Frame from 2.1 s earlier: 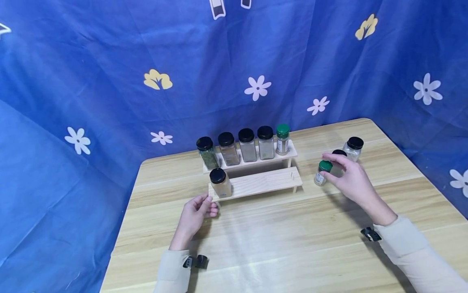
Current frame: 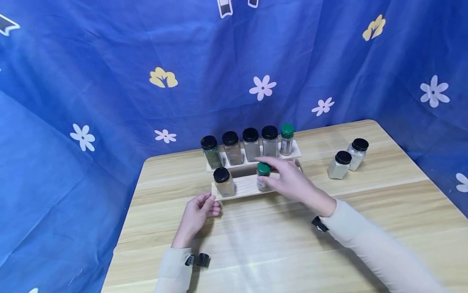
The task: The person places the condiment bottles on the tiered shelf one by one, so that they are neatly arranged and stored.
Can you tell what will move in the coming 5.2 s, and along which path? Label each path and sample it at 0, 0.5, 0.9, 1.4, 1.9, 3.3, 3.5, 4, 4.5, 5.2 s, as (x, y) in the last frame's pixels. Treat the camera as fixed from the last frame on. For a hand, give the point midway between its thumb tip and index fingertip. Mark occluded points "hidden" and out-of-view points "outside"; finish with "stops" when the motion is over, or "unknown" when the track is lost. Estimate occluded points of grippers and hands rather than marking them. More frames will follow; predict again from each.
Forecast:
small green-capped spice bottle: (263, 177) (244, 180) stops
black-capped jar of pale powder: (339, 165) (339, 165) (339, 165) (339, 165) hidden (339, 168) (339, 167) (312, 168) (277, 175) (263, 175)
right hand: (245, 169) (224, 174) (228, 172) (260, 165) (304, 150) (329, 166) (328, 165) (301, 165) (265, 171) (250, 172)

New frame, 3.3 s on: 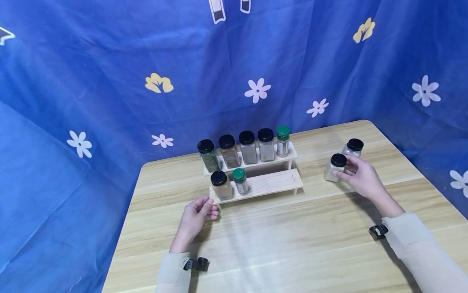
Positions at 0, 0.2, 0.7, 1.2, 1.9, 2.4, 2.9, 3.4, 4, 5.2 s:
black-capped jar of pale powder: (335, 168) (334, 167) (308, 168) (274, 176) (260, 177) stops
black-capped jar of white granules: (352, 151) (352, 151) (352, 151) (352, 151) (352, 151) (352, 151) (352, 151) (351, 153) (350, 154) (336, 159)
right hand: (325, 166) (324, 166) (297, 166) (261, 173) (247, 174) (261, 170) (292, 160) (324, 146) (343, 142) (329, 157)

